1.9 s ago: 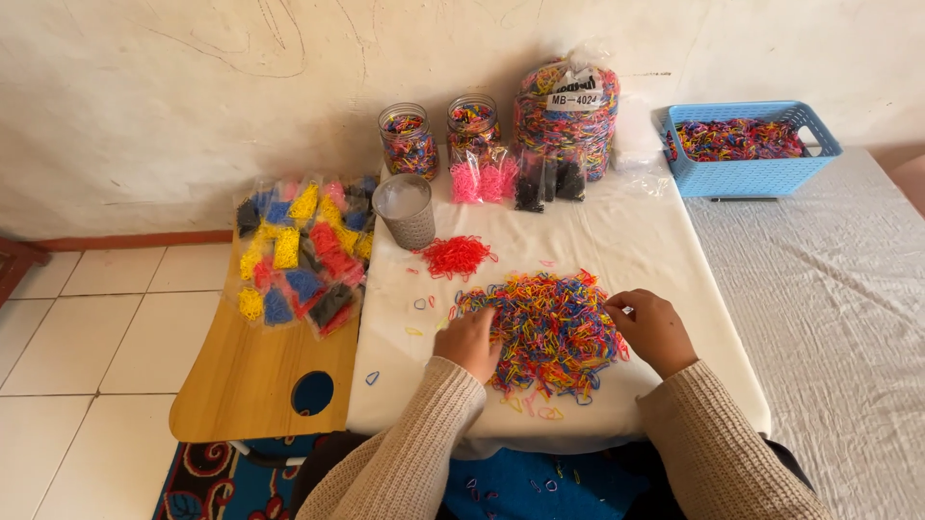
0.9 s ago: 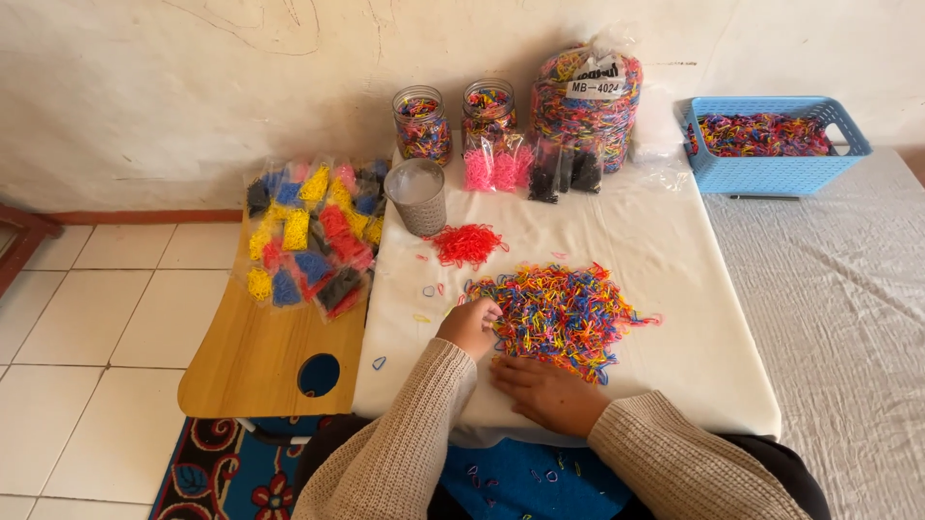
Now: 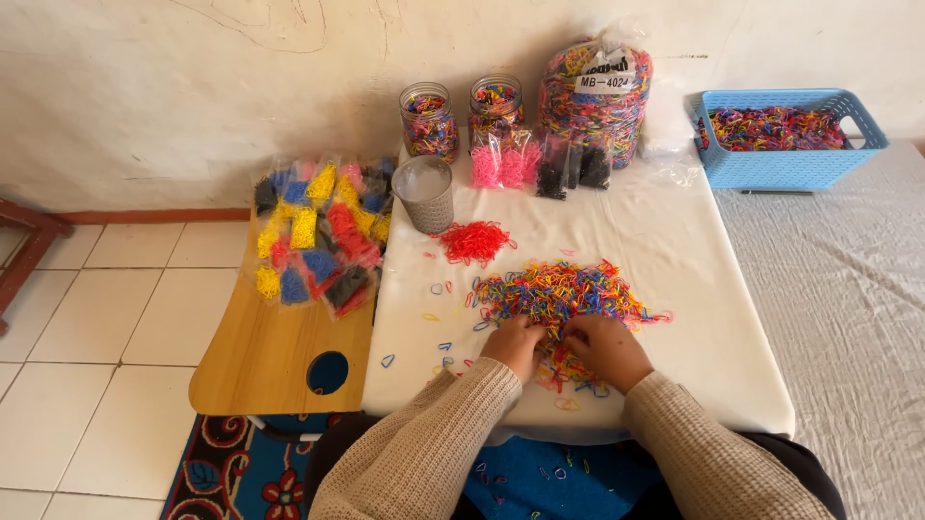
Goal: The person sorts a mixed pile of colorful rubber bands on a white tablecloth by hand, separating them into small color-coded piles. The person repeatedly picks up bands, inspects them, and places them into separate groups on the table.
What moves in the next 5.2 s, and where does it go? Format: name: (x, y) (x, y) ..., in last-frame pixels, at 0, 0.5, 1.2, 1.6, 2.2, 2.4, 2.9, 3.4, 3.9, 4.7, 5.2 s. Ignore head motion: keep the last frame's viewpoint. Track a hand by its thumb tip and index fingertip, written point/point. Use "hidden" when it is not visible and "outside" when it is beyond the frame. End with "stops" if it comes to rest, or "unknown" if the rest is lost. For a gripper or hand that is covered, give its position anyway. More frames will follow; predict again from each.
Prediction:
small handful of red rubber bands: hidden hidden hidden (597, 314) (601, 315) (592, 327) (590, 331) (588, 335) (579, 337) (604, 313) (584, 334)
left hand: (540, 355)/(540, 344) (524, 349)/(524, 343) (552, 344)/(557, 327) (528, 328)/(537, 320) (555, 350)/(549, 345) (559, 351)/(550, 345) (551, 335)/(547, 336) (548, 330)/(546, 329) (554, 326)/(552, 322) (548, 364)/(546, 352) (561, 335)/(555, 331)
right hand: (568, 339)/(567, 336) (584, 345)/(565, 339) (564, 336)/(560, 330) (604, 304)/(598, 305) (597, 308)/(597, 298) (593, 314)/(582, 307) (571, 345)/(577, 341) (586, 320)/(579, 327) (578, 320)/(564, 323) (611, 301)/(601, 290) (582, 321)/(571, 318)

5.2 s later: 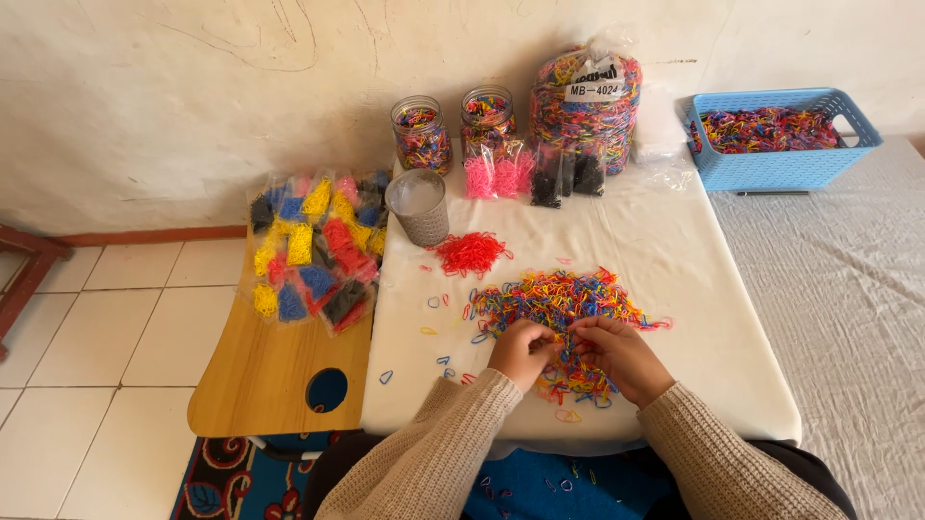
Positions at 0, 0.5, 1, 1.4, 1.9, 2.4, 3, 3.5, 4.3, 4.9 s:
small handful of red rubber bands: (584, 344) (590, 338) (597, 332) (603, 327) hidden hidden (573, 328) hidden hidden (577, 339)
left hand: (560, 345)/(555, 342) (557, 340)/(552, 333) (553, 342)/(546, 334) (560, 389)/(559, 378) (568, 378)/(563, 373) (547, 322)/(539, 320) (544, 322)/(536, 319) (553, 333)/(548, 324) (555, 336)/(549, 327) (542, 336)/(543, 327)
right hand: (582, 330)/(571, 328) (580, 324)/(576, 326) (579, 322)/(579, 321) (602, 308)/(604, 304) (587, 311)/(586, 304) (565, 324)/(565, 315) (580, 312)/(580, 307) (556, 325)/(553, 325) (563, 328)/(559, 325) (577, 318)/(573, 320)

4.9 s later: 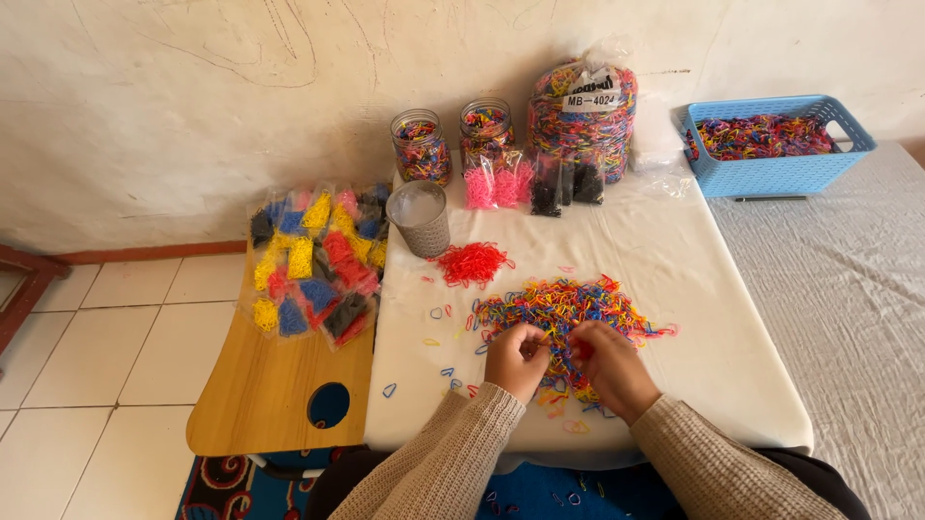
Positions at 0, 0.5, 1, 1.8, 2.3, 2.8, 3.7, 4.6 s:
small handful of red rubber bands: (580, 351) (624, 334) (620, 337) (592, 350) (575, 358) (564, 364) (568, 371) (466, 260)
left hand: (544, 349)/(545, 340) (535, 358)/(535, 351) (582, 351)/(582, 348) (554, 345)/(552, 345) (541, 335)/(544, 330) (545, 329)/(543, 328) (571, 347)/(577, 345) (514, 380)/(527, 364)
right hand: (579, 329)/(575, 332) (623, 320)/(620, 313) (615, 323)/(610, 313) (554, 344)/(555, 349) (570, 333)/(564, 339) (559, 345)/(553, 348) (566, 344)/(561, 346) (467, 223)/(464, 220)

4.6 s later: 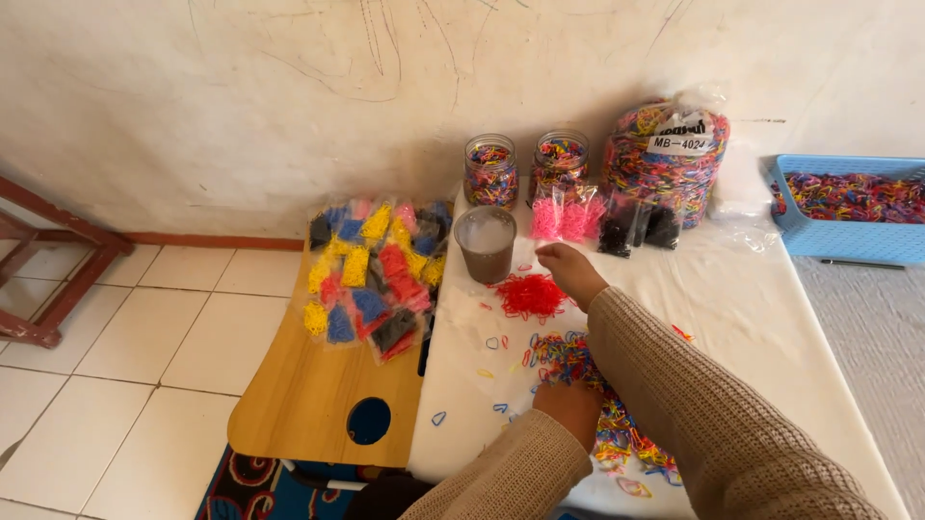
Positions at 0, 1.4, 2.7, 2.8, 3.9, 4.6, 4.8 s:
pile of mixed-color rubber bands: (604, 402) (604, 402) (604, 402) (604, 402) (604, 402) (604, 402) (624, 400)
left hand: (576, 429)/(590, 413) (593, 440)/(573, 375) (490, 335)/(497, 320) (487, 342)/(486, 323) (487, 338)/(490, 324) (543, 372)/(543, 366) (561, 377)/(554, 367)
right hand: (541, 256)/(536, 252) (482, 318)/(496, 313) (524, 361)/(507, 336) (523, 361)/(509, 340) (532, 332)/(522, 318) (552, 344)/(549, 346) (585, 348)/(580, 345)

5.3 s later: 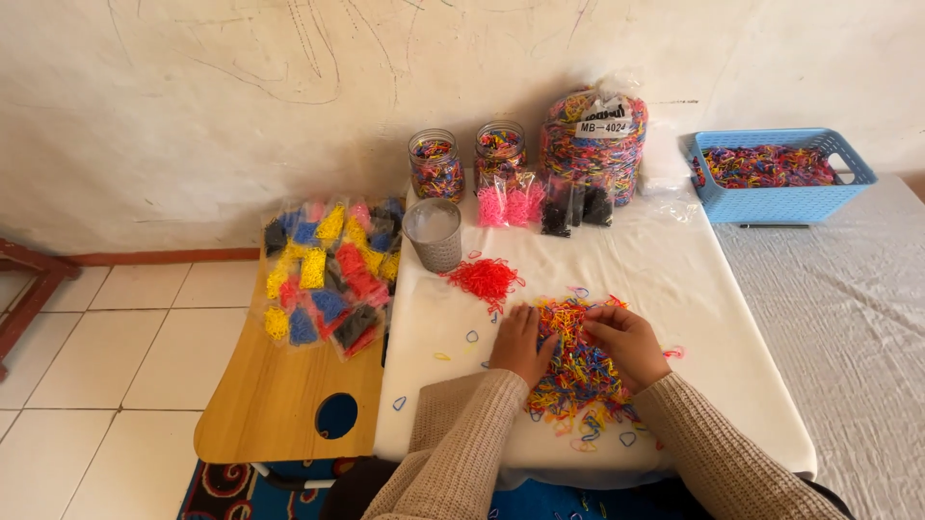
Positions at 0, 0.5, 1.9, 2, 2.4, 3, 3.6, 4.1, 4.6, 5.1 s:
pile of mixed-color rubber bands: (575, 361) (580, 362) (621, 377) (614, 380) (581, 366) (581, 366) (588, 359) (577, 356) (582, 351) (588, 352)
left hand: (557, 335)/(536, 309) (538, 320)/(544, 314) (562, 373)/(553, 340) (576, 410)/(562, 361) (539, 359)/(522, 320) (465, 361)/(464, 357) (517, 365)/(517, 363) (556, 379)/(555, 336) (552, 387)/(539, 340) (582, 395)/(578, 355)
right hand: (585, 324)/(586, 315) (605, 334)/(605, 317) (568, 323)/(564, 312) (549, 310)/(545, 300) (510, 276)/(500, 264) (530, 344)/(512, 338) (607, 327)/(615, 301) (561, 367)/(556, 323) (606, 356)/(609, 319) (589, 383)/(589, 340)

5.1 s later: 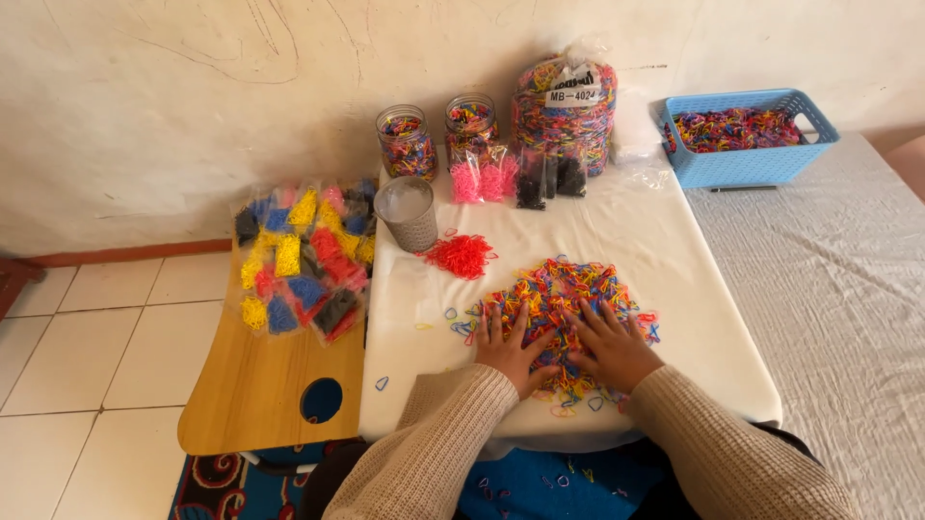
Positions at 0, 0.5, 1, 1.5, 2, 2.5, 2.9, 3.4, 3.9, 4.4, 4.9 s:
left hand: (559, 369)/(554, 330) (591, 416)/(606, 376) (581, 387)/(567, 331) (535, 385)/(529, 355) (517, 346)/(513, 349) (525, 348)/(526, 335) (520, 346)/(523, 343) (532, 336)/(536, 330) stops
right hand: (567, 357)/(565, 314) (619, 411)/(639, 381) (600, 343)/(600, 344) (544, 355)/(549, 309) (616, 292)/(617, 277) (598, 306)/(589, 297) (608, 302)/(608, 298) (589, 293)/(583, 286) (596, 294)/(594, 291) (599, 286)/(591, 286) (601, 282)/(597, 280)

